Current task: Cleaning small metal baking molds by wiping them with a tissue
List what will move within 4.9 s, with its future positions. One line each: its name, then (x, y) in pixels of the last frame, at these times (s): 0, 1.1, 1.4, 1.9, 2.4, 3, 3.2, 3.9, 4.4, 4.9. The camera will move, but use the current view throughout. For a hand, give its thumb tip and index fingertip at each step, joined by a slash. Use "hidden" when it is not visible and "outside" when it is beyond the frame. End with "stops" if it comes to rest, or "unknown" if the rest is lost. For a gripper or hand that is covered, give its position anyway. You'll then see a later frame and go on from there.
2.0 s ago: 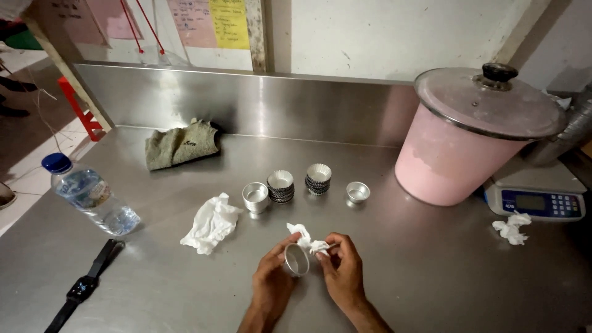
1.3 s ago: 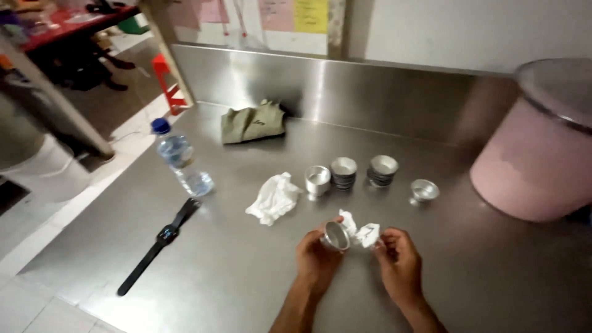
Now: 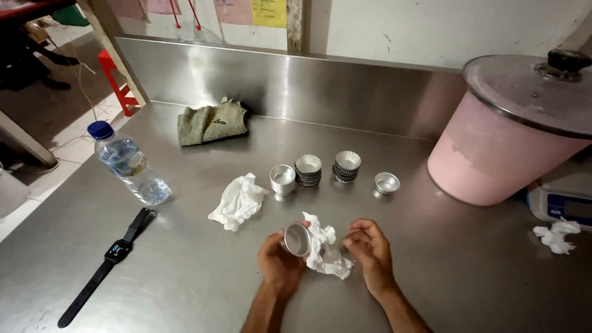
small smooth metal baking mold: (297, 240) (300, 241) (302, 243) (325, 257) (318, 257) (330, 244) (330, 239) (327, 238) (326, 238) (332, 240)
torn white tissue: (325, 250) (337, 253) (346, 245) (341, 235) (346, 245) (347, 238) (342, 232) (346, 245) (339, 244) (346, 251)
left hand: (284, 234)/(308, 227) (289, 234)/(309, 226) (293, 233)/(312, 225) (317, 250)/(336, 242) (312, 244)/(331, 238) (326, 234)/(331, 231) (336, 241)/(326, 228) (321, 235)/(321, 226) (329, 244)/(323, 228) (284, 287)/(282, 269)
right hand: (347, 241)/(349, 229) (357, 239)/(369, 231) (364, 228)/(373, 225) (346, 240)/(347, 233) (337, 245)/(342, 238) (348, 236)/(347, 225) (345, 237)/(343, 221) (329, 253)/(334, 234) (331, 253)/(328, 226) (326, 256)/(331, 247)

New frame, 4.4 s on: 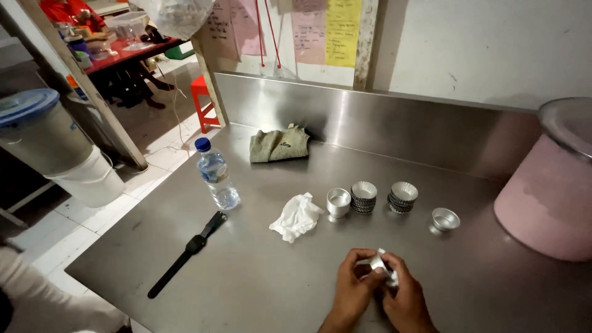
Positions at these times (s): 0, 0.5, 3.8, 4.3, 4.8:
left hand: (381, 272)/(376, 256) (351, 289)/(349, 275) unknown
right hand: (381, 282)/(381, 255) (376, 284)/(381, 276) (381, 286)/(385, 279) (378, 282)/(379, 274) (380, 285)/(383, 278)

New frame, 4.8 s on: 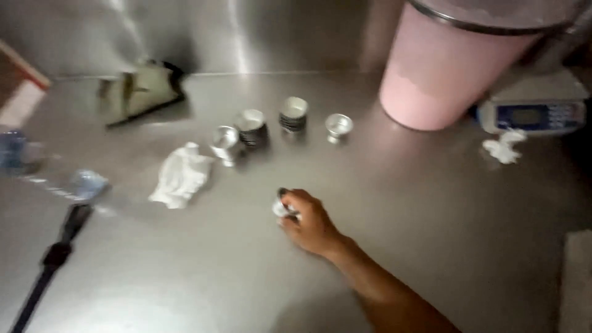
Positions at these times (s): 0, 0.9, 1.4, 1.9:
small smooth metal baking mold: (282, 203) (257, 204) (263, 201) (269, 203)
torn white tissue: hidden (268, 195) (292, 210) (294, 206)
right hand: (281, 218)/(283, 211) (265, 229)/(258, 204) (278, 208)/(281, 190) (283, 202)/(291, 199)

